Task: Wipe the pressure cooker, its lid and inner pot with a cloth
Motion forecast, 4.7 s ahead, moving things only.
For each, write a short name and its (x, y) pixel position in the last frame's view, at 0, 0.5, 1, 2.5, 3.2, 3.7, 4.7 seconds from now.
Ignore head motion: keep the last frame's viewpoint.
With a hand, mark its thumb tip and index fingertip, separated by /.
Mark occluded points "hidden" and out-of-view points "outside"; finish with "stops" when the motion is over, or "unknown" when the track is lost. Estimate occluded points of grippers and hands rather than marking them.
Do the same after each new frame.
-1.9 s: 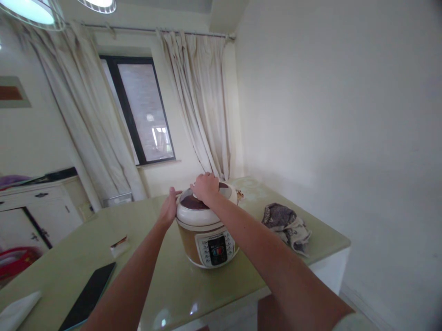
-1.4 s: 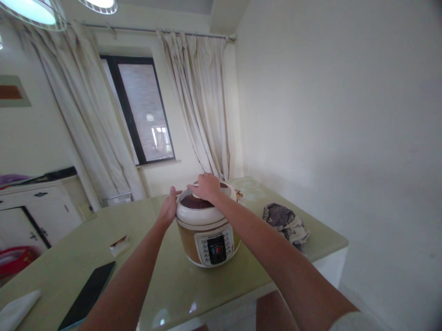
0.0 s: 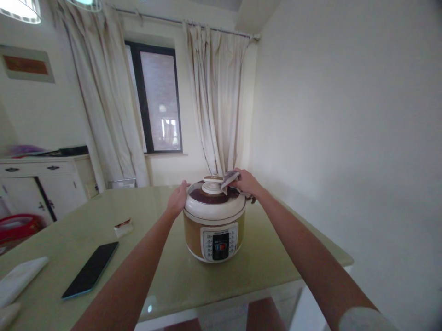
grey patterned cloth: (233, 180) (202, 198) (203, 198) (204, 193) (220, 190) (210, 183) (235, 185)
left hand: (185, 181)/(192, 187) (188, 180)/(193, 186) (188, 184)/(193, 186) (191, 190)/(192, 189) (185, 186)/(193, 186) unknown
right hand: (226, 183)/(229, 178) (197, 207)/(201, 195) (202, 206)/(201, 194) (203, 201)/(205, 195) (213, 200)/(218, 193) (180, 194)/(182, 190) (233, 184)/(234, 187)

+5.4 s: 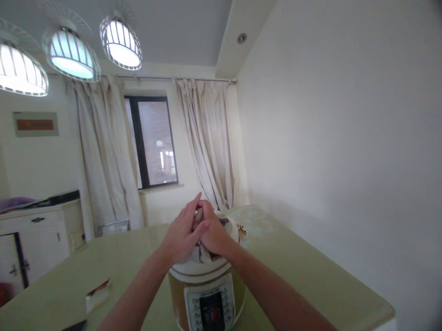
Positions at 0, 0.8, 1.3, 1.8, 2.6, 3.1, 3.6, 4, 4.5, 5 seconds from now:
grey patterned cloth: (202, 237) (184, 233) (176, 239) (177, 228) (173, 226) (210, 251) (202, 238) (172, 226) (207, 241) (216, 235)
left hand: (204, 219)/(200, 196) (180, 234)/(180, 233) (178, 240)/(181, 237) (186, 223)/(184, 224) (181, 220)/(179, 223) (225, 261)/(222, 245) (203, 239)/(204, 229) (177, 220)/(176, 224) (221, 253)/(219, 236) (244, 238)/(239, 229)
right hand: (194, 224)/(192, 208) (200, 214)/(196, 214) (202, 214)/(199, 211) (204, 212)/(201, 215) (206, 204)/(205, 213) (203, 201)/(199, 212) (207, 202)/(202, 211) (206, 202)/(201, 212) (202, 197)/(197, 214) (194, 221)/(196, 212)

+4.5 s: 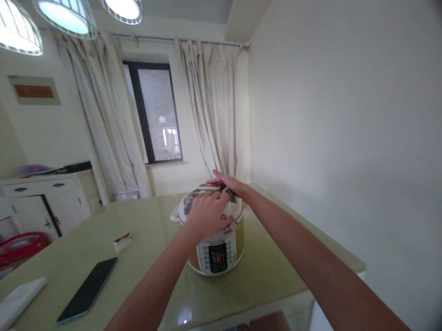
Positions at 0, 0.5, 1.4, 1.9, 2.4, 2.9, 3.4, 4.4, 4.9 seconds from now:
grey patterned cloth: (215, 206) (223, 202) (183, 238) (195, 222) (184, 200) (227, 237) (205, 203) (218, 206) (217, 196)
white and gold pressure cooker: (213, 234) (213, 234) (213, 234) (217, 229) (218, 224) stops
left hand: (228, 216)/(226, 203) (249, 205)/(245, 199) (183, 233)/(181, 229) (202, 226)/(195, 213) (189, 190)/(188, 195) (247, 248)/(251, 245) (203, 211)/(201, 202) (218, 211)/(217, 199) (220, 189)/(219, 183)
right hand: (211, 169)/(206, 184) (203, 190)/(205, 183) (208, 185)/(206, 181) (208, 185)/(207, 181) (212, 182)/(210, 179) (212, 185)/(210, 179) (213, 182)/(210, 179) unknown

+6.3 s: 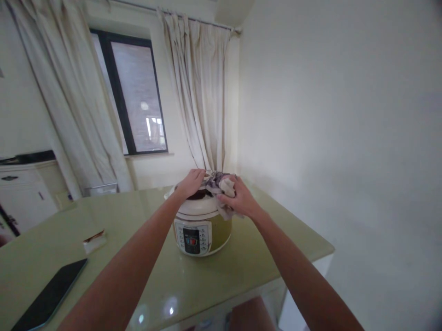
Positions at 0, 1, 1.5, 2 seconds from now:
grey patterned cloth: (221, 189) (216, 182) (229, 204) (237, 214)
right hand: (220, 197)/(221, 184) (217, 180)/(219, 178) (225, 218)/(227, 209) (237, 199)/(233, 200)

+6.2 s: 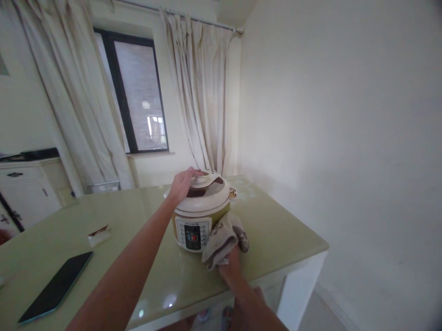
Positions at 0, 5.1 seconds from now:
white and gold pressure cooker: (202, 213) (224, 216)
left hand: (193, 166)/(203, 174) (199, 195)/(192, 189)

